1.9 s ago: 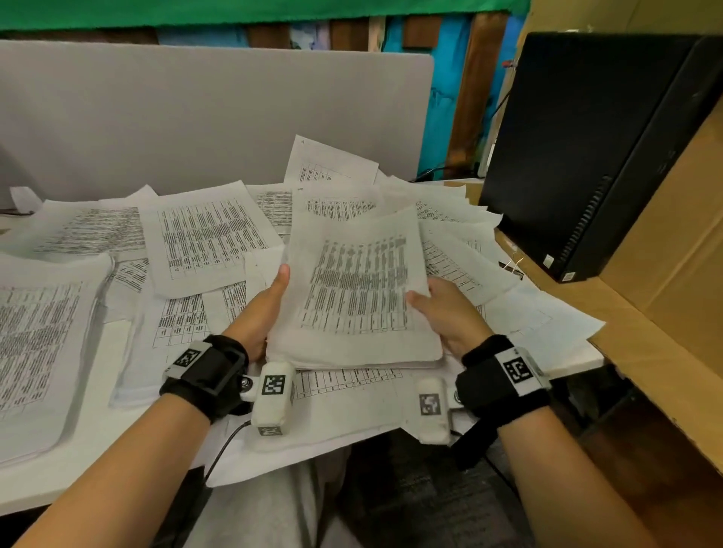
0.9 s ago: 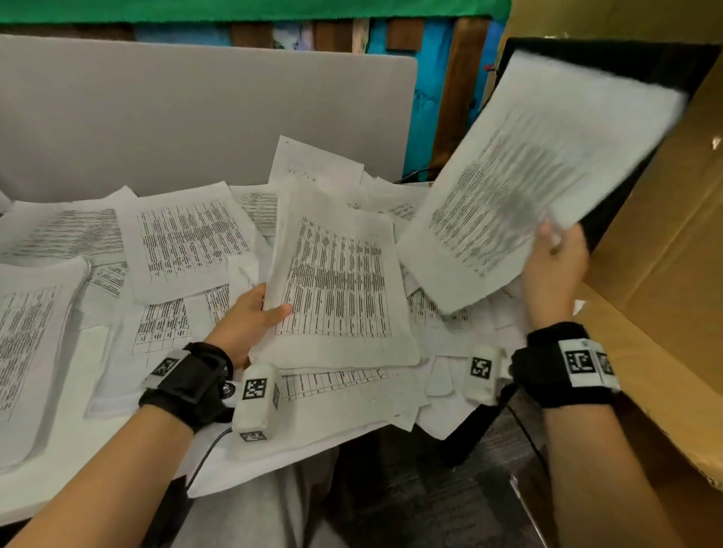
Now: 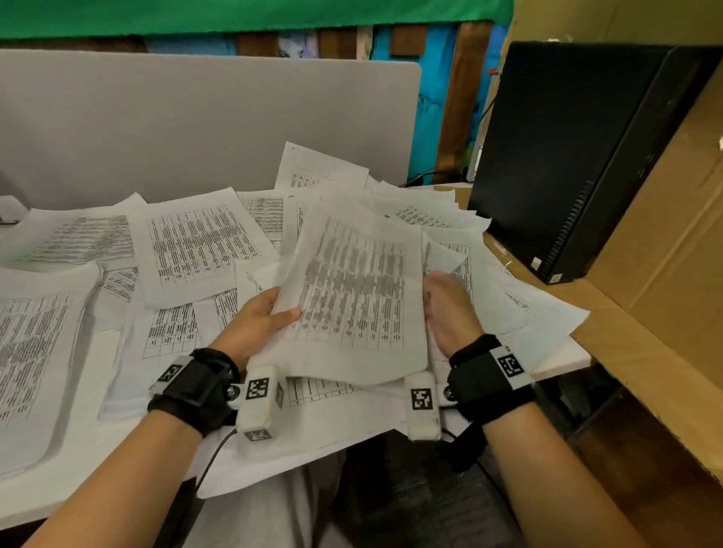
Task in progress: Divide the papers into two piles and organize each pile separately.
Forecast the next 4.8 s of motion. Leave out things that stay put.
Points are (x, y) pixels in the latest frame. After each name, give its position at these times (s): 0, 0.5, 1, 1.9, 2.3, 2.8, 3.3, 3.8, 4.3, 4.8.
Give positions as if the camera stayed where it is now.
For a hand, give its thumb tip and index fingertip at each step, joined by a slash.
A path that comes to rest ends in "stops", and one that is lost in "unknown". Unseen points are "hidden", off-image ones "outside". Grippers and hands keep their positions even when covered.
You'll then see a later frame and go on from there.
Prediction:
stack of printed papers: (352, 288) (305, 244) (325, 298) (248, 216) (345, 291) (342, 297) (333, 293) (340, 299) (343, 290) (310, 79)
printed sheet: hidden (452, 241) (375, 281) hidden hidden hidden hidden hidden hidden hidden
printed sheet: (333, 398) (333, 398) (333, 398) (394, 236) (500, 211) (342, 297) hidden hidden hidden hidden
printed sheet: hidden hidden hidden hidden (444, 306) (444, 306) (432, 273) (397, 226) (343, 284) hidden
left hand: (300, 310)/(302, 296) (272, 288)/(274, 277) (292, 305)/(301, 298) (265, 270)/(261, 269) (293, 308)/(299, 301) (299, 307)/(299, 299) (294, 310)/(295, 300) (294, 293)/(297, 300) (304, 289)/(311, 290) (201, 146)/(201, 119)
right hand: (425, 287)/(412, 283) (448, 260)/(442, 244) (411, 296)/(400, 274) (439, 270)/(435, 263) (503, 255)/(499, 241) (380, 298)/(390, 293) (437, 314)/(438, 306) (448, 265)/(439, 256) (391, 313)/(385, 299) (362, 167)/(360, 144)

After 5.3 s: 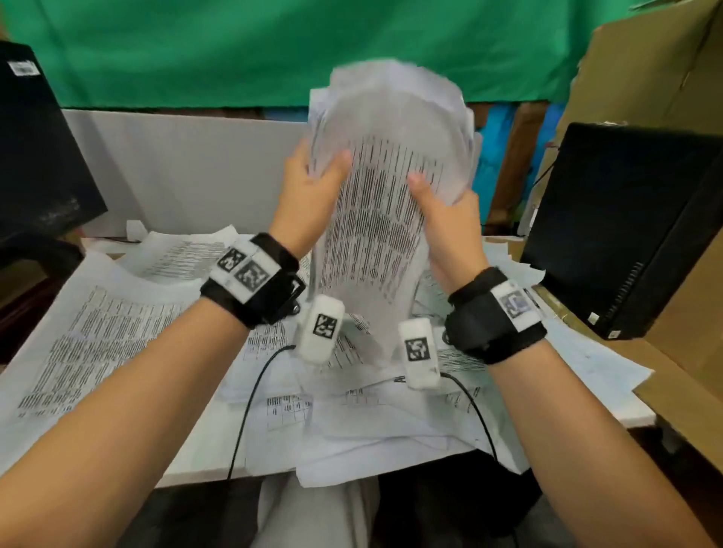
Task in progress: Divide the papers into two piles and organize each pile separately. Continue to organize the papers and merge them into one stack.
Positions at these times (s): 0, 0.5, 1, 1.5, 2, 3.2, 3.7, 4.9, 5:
stack of printed papers: (378, 215) (345, 215) (326, 219) (323, 212) (325, 228) (359, 282) (382, 272) (414, 252) (400, 259)
small bunch of printed sheets: hidden hidden hidden hidden hidden (282, 263) (322, 290) (286, 180) (259, 141)
left hand: (348, 145)/(332, 131) (312, 248)/(312, 238) (305, 241)/(310, 233) (272, 189)/(271, 174) (272, 250)/(273, 243) (272, 290)/(265, 292) (300, 322)/(299, 321) (255, 213)/(257, 205) (232, 188)/(230, 172)
right hand: (408, 177)/(411, 168) (401, 212)/(450, 172) (363, 171)/(318, 113) (384, 207)/(388, 197) (354, 284)/(367, 277) (399, 309)/(400, 305) (417, 300)/(416, 292) (422, 297)/(420, 290) (416, 301)/(418, 286)

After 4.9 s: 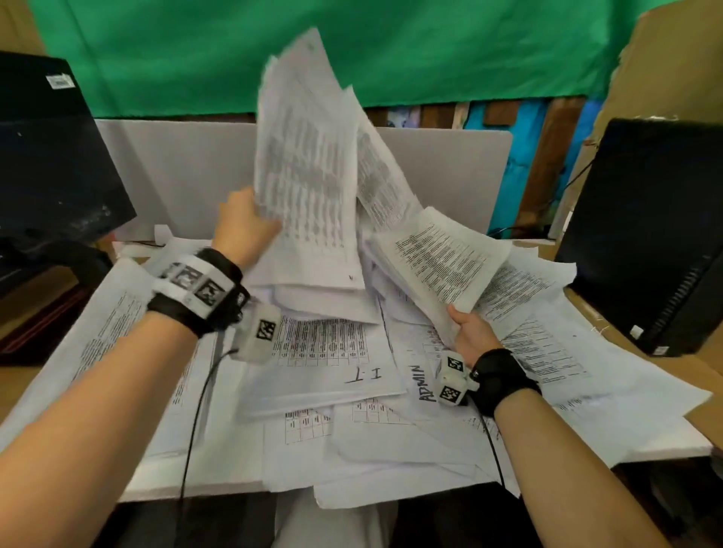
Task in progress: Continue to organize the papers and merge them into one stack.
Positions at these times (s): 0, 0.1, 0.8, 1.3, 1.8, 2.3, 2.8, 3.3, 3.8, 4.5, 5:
stack of printed papers: (441, 262) (426, 270) (362, 382) (362, 382) (362, 382) (362, 382) (376, 328) (379, 191) (352, 240) (246, 276) (176, 352)
small bunch of printed sheets: (307, 186) (281, 148) (306, 175) (358, 245) (373, 245) (383, 230) (378, 315) hidden hidden hidden hidden
left hand: (276, 220)/(278, 212) (254, 196)/(252, 179) (293, 237)/(293, 220) (323, 253)/(329, 235) (331, 157)/(331, 155) (367, 268)/(358, 267) (335, 309)/(317, 308) (320, 212)/(319, 202) (330, 269)/(303, 258) (88, 381)/(82, 377) (103, 355)/(121, 366)
right hand: (447, 306)/(445, 298) (440, 309)/(443, 294) (449, 226)/(409, 245) (394, 240)/(402, 227) (427, 160)/(420, 159) (397, 269)/(406, 256) (397, 329)/(424, 317) (412, 225)/(428, 201) (367, 279)/(379, 271) (292, 293)/(288, 293) (211, 346)/(255, 333)

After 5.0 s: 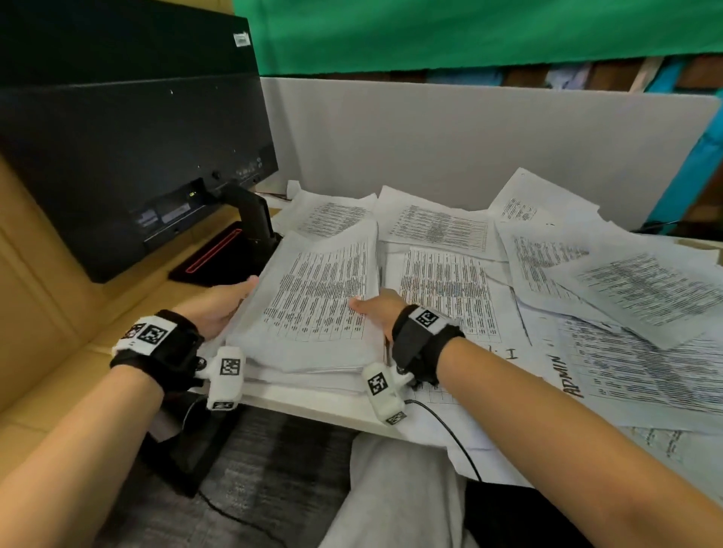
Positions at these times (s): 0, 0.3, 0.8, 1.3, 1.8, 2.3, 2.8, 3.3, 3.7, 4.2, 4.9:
paper stack marked IT: (450, 294) (450, 294) (453, 304) (499, 323) (647, 143) (553, 239) (536, 306) (529, 305) (527, 305) (498, 303) (524, 305)
printed sheet: (644, 288) (644, 288) (644, 288) (644, 288) (644, 288) (644, 288) (682, 275) (720, 270) (683, 213) (560, 329) (512, 303)
left hand: (263, 287)/(273, 299) (269, 307)/(244, 284) (415, 304)/(412, 311) (434, 290)/(442, 249) (536, 154)/(521, 108) (492, 266)/(489, 260) (466, 311)/(479, 309) (467, 311)/(469, 310) (461, 301)/(462, 304) (466, 306)/(468, 308) (476, 312)/(475, 307)
right hand: (345, 296)/(379, 293) (343, 300)/(350, 303) (448, 323)/(469, 344) (526, 290)/(496, 293) (668, 169)/(657, 152) (619, 259)/(620, 248) (690, 295)/(686, 292) outside outside (657, 351)/(669, 334) (587, 352)/(586, 327)

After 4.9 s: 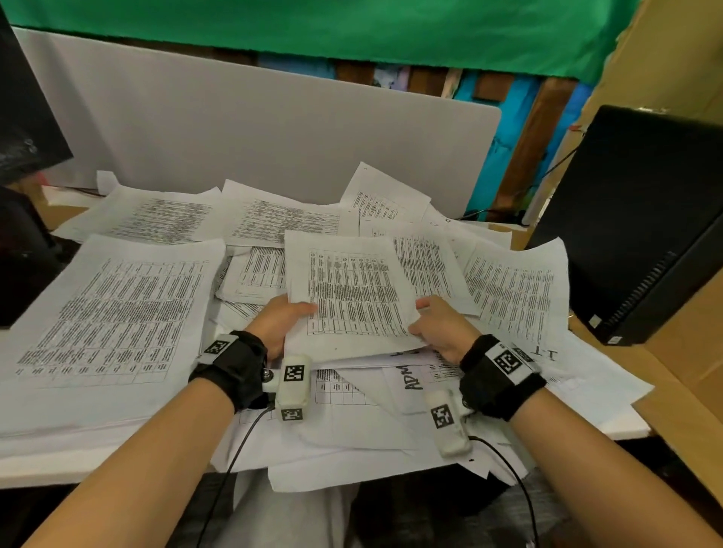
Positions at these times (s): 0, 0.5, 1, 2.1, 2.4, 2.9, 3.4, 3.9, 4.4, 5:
paper stack marked IT: (350, 299) (351, 297) (349, 297) (352, 297) (351, 288) (363, 294) (333, 267) (333, 264) (327, 255) (319, 251)
printed sheet: (427, 266) (421, 264) (453, 180) (354, 295) hidden hidden hidden hidden hidden hidden
printed sheets marked IT and ADMIN: (514, 296) (514, 296) (514, 296) (496, 294) (494, 293) (484, 290) (475, 277) (476, 344) (460, 337) (438, 280)
left hand: (315, 310)/(317, 304) (312, 313)/(315, 302) (304, 300)/(314, 300) (317, 308)/(318, 299) (306, 308)/(309, 297) (322, 309)/(321, 296) (297, 300)/(298, 287) (297, 290)/(294, 279) (294, 291)/(289, 280) (288, 286)/(283, 280)
right hand: (415, 333)/(416, 309) (431, 283)/(442, 286) (483, 231)/(480, 233) (500, 270)/(540, 270) (514, 326)/(516, 317) (486, 325)/(498, 328) (469, 300)/(500, 293) (471, 362)/(474, 393) (502, 314)/(542, 321) (486, 285)/(481, 282)

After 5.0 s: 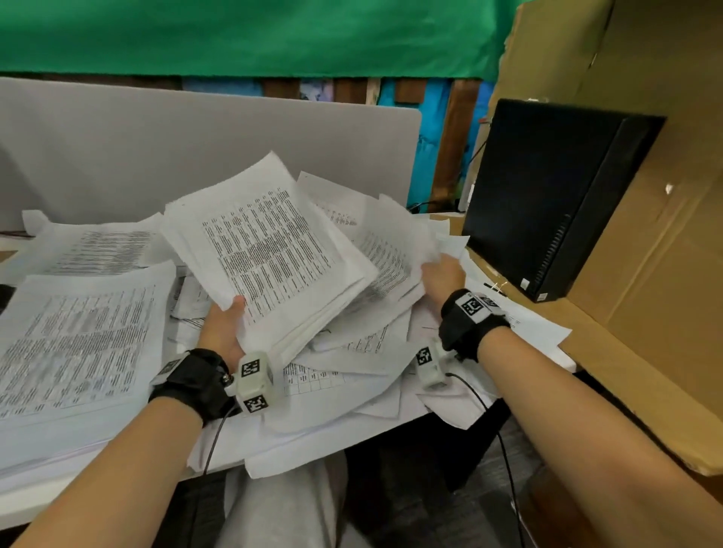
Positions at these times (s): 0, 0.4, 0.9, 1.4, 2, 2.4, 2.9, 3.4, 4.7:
paper stack marked IT: (269, 258) (299, 275) (318, 292) (308, 312) (324, 307) (323, 302) (333, 298) (331, 294) (337, 181)
printed sheets marked IT and ADMIN: (378, 266) (443, 188) (396, 177) (314, 307) (324, 304) (323, 283) (330, 284) (331, 286) (337, 181)
left hand: (242, 295)/(238, 291) (262, 304)/(262, 295) (268, 304)/(274, 301) (278, 300)/(271, 294) (260, 321)/(256, 286) (260, 324)/(279, 309) (273, 316)/(275, 304) (288, 307)/(282, 293) (301, 210)/(293, 196)
right hand: (427, 266)/(423, 265) (508, 190)/(515, 187) (476, 173)/(472, 178) (352, 252)/(350, 259) (376, 301)/(387, 289) (384, 295)/(383, 294) (394, 304)/(398, 304) (354, 292)/(358, 288) (340, 227)/(351, 209)

